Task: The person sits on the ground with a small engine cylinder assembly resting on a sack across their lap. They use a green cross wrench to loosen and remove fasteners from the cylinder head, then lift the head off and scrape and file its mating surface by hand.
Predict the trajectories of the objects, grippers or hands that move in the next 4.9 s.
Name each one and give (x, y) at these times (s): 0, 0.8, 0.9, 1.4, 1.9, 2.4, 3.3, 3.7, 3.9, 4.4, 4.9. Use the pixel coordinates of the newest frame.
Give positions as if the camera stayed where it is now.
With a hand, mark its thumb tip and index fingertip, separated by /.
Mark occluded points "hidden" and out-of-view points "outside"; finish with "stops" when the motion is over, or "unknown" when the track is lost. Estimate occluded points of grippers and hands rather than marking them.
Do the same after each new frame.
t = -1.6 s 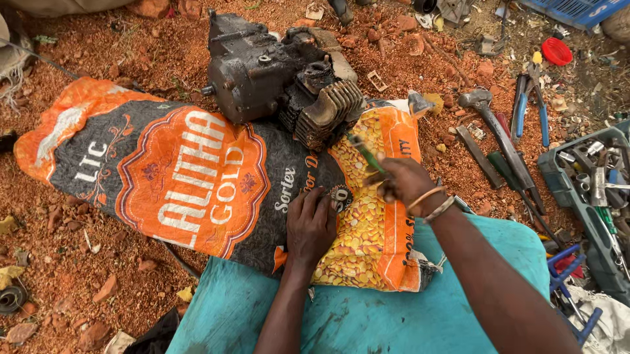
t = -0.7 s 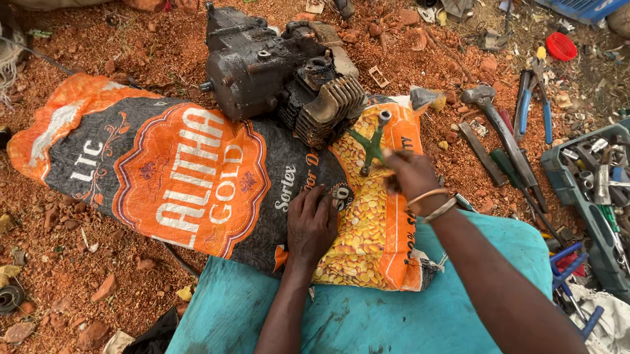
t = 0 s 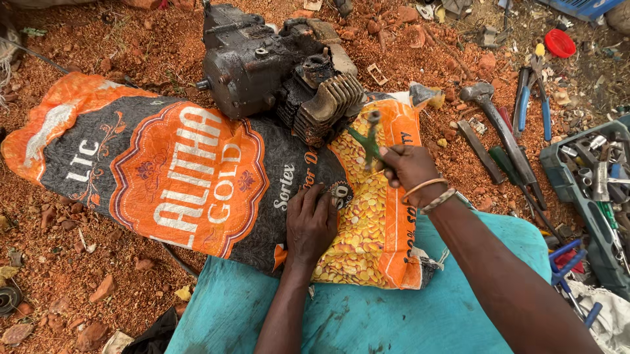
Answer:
green cross wrench: (371, 148) (371, 149) (369, 149) (363, 156) (412, 162) (480, 209) (476, 151) stops
orange and black printed sack: (229, 180) (229, 180) (229, 180) (229, 180) (229, 180) (229, 180) (264, 187) (269, 183) (258, 186) (254, 189) (251, 189)
left hand: (334, 200)/(328, 193) (332, 202)/(327, 193) (333, 201)/(327, 192) (332, 202)/(327, 194) (333, 202)/(327, 194) (321, 206)/(317, 198) (318, 241)/(317, 227) (327, 205)/(321, 198) (320, 223)/(313, 220) (318, 248)/(311, 244) (283, 115)/(280, 129)
right hand: (379, 151)/(376, 162) (385, 153)/(378, 152) (380, 148)/(374, 155) (373, 160)/(374, 159) (423, 176)/(418, 166) (478, 221)/(462, 211) (386, 237)/(392, 227) (416, 286)/(429, 265) (418, 337)/(420, 302) (390, 286)/(388, 270) (354, 69)/(347, 93)

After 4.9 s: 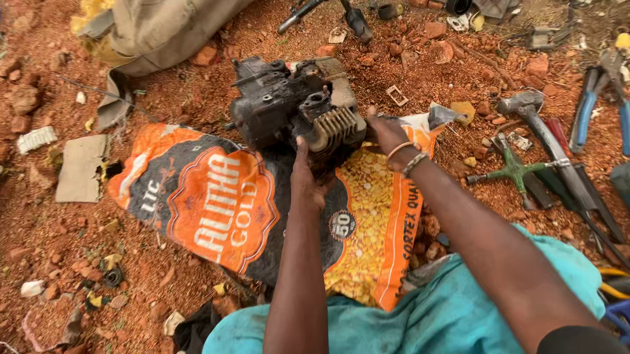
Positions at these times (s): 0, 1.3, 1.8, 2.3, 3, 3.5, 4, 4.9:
small black engine assembly: (287, 103) (288, 107) (286, 109) (286, 109) (284, 105) (290, 124) (299, 141) (314, 97)
finned cylinder head: (337, 133) (333, 133) (333, 136) (333, 136) (330, 134) (324, 163) (336, 164) (383, 121)
left hand: (300, 142)/(308, 152) (301, 145)/(309, 159) (407, 288)/(379, 248) (298, 162)/(299, 159) (316, 159)/(303, 157) (292, 174)/(297, 174) (318, 183)/(298, 178) (336, 99)/(302, 109)
right hand: (362, 97)/(364, 117) (352, 113)/(360, 109) (446, 153)/(448, 125) (377, 97)/(373, 103) (367, 120)/(361, 121) (360, 145)/(360, 151) (387, 176)/(373, 172) (516, 185)/(533, 194)

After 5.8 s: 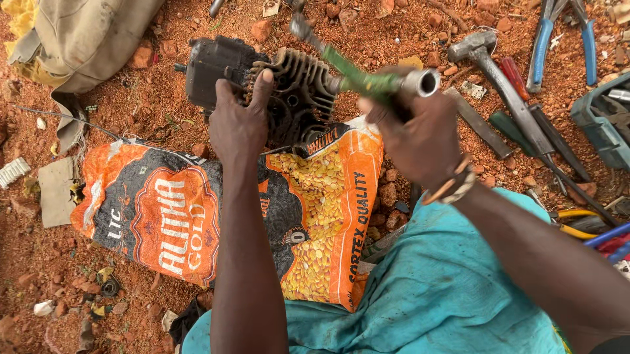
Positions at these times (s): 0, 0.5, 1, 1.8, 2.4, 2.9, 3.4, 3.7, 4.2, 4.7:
green cross wrench: (372, 85) (360, 92) (371, 84) (366, 85) (359, 143) (368, 114) (359, 114) (342, 115) (327, 119) (317, 125)
finned cylinder head: (297, 95) (293, 91) (293, 90) (291, 94) (289, 92) (292, 92) (294, 90) (290, 92) (288, 93) (281, 89)
left hand: (271, 77)/(238, 90) (275, 71)/(242, 86) (276, 71)/(244, 89) (278, 71)/(245, 87) (278, 67)/(244, 81) (280, 69)/(237, 75) (280, 69)/(246, 83) (280, 69)/(247, 84) (281, 71)/(248, 83) (284, 67)/(246, 73)
right hand: (362, 101)/(368, 88) (361, 110)/(365, 103) (384, 103)/(386, 72) (345, 119)/(377, 76) (363, 116)/(329, 135) (374, 129)/(358, 128) (342, 124)/(336, 117) (340, 123)/(342, 110) (326, 136)/(342, 103) (349, 134)/(361, 123)

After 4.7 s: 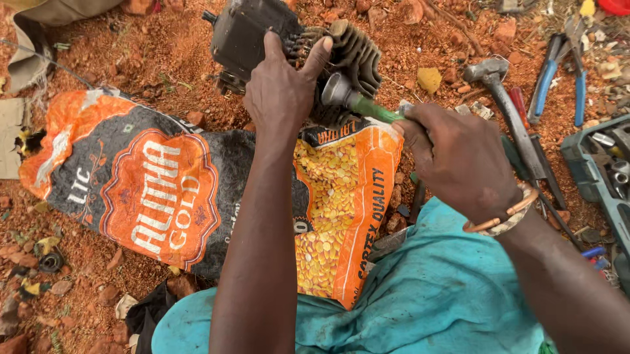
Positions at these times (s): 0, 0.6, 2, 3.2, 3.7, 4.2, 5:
green cross wrench: (374, 110) (370, 114) (370, 114) (381, 121) (384, 126) (385, 118) (375, 119)
finned cylinder head: (342, 65) (342, 68) (338, 78) stops
left hand: (331, 46)/(279, 45) (331, 47)/(273, 34) (329, 51)/(282, 51) (328, 52)/(278, 44) (328, 53)/(286, 58) (328, 58)/(280, 52) (330, 54)/(279, 48)
right hand: (401, 126)/(411, 118) (391, 126)/(406, 116) (394, 139)/(389, 124) (401, 133)/(416, 130) (399, 140)/(413, 126) (408, 132)/(405, 104) (400, 127)/(416, 151)

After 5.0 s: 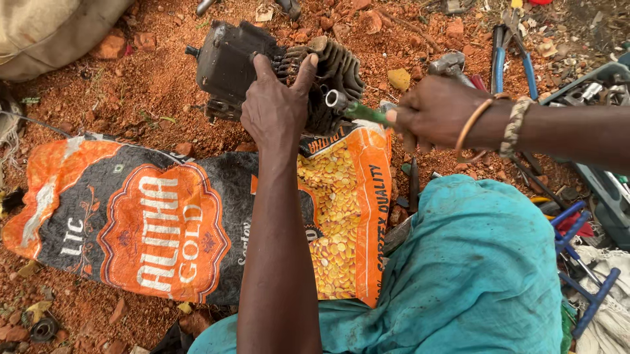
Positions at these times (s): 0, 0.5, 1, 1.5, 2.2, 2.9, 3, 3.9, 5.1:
green cross wrench: (367, 114) (378, 110) (376, 111) (385, 114) (449, 116) (565, 70) (538, 78) (543, 80) (512, 100)
finned cylinder head: (326, 82) (328, 82) (327, 82) (326, 81) (325, 88) (315, 103) (316, 102) (319, 93) (319, 93)
left hand: (316, 61)/(264, 64) (314, 61)/(263, 62) (314, 61)/(260, 60) (312, 61)/(261, 63) (306, 64)/(256, 65) (297, 86)/(256, 98) (299, 84)/(259, 100) (301, 72)/(262, 84) (298, 69)/(257, 83)
right hand: (393, 117)/(410, 137) (391, 121)/(422, 125) (388, 128)/(411, 122) (395, 127)/(415, 114) (465, 135)/(465, 111) (578, 81)/(593, 77) (537, 84)/(554, 85) (560, 77)/(577, 78) (533, 92)/(522, 97)

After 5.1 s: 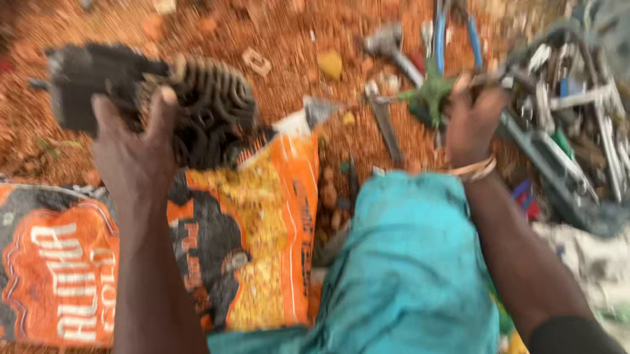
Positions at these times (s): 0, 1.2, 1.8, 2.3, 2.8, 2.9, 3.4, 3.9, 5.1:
green cross wrench: (433, 91) hidden (416, 158) stops
small black engine assembly: (133, 98) (135, 153) (140, 169) stops
finned cylinder head: (209, 111) (198, 167) (215, 187) (212, 192) (212, 193) (210, 194) (211, 197) (217, 199) (224, 205)
left hand: (167, 92)/(128, 111) (166, 190)/(143, 192) (190, 226)/(169, 211) (190, 230)/(169, 215) (184, 234)/(163, 213) (183, 232)/(162, 212) (181, 232)/(157, 210) (192, 233)/(163, 211) (192, 239)/(170, 219)
right hand: (458, 78)/(449, 83) (343, 185)/(350, 158) (254, 177)/(258, 159) (255, 178)/(259, 169) (255, 183)/(256, 169) (252, 184)/(252, 170) (252, 186)/(250, 170) (258, 187)/(254, 173) (263, 181)/(259, 172)

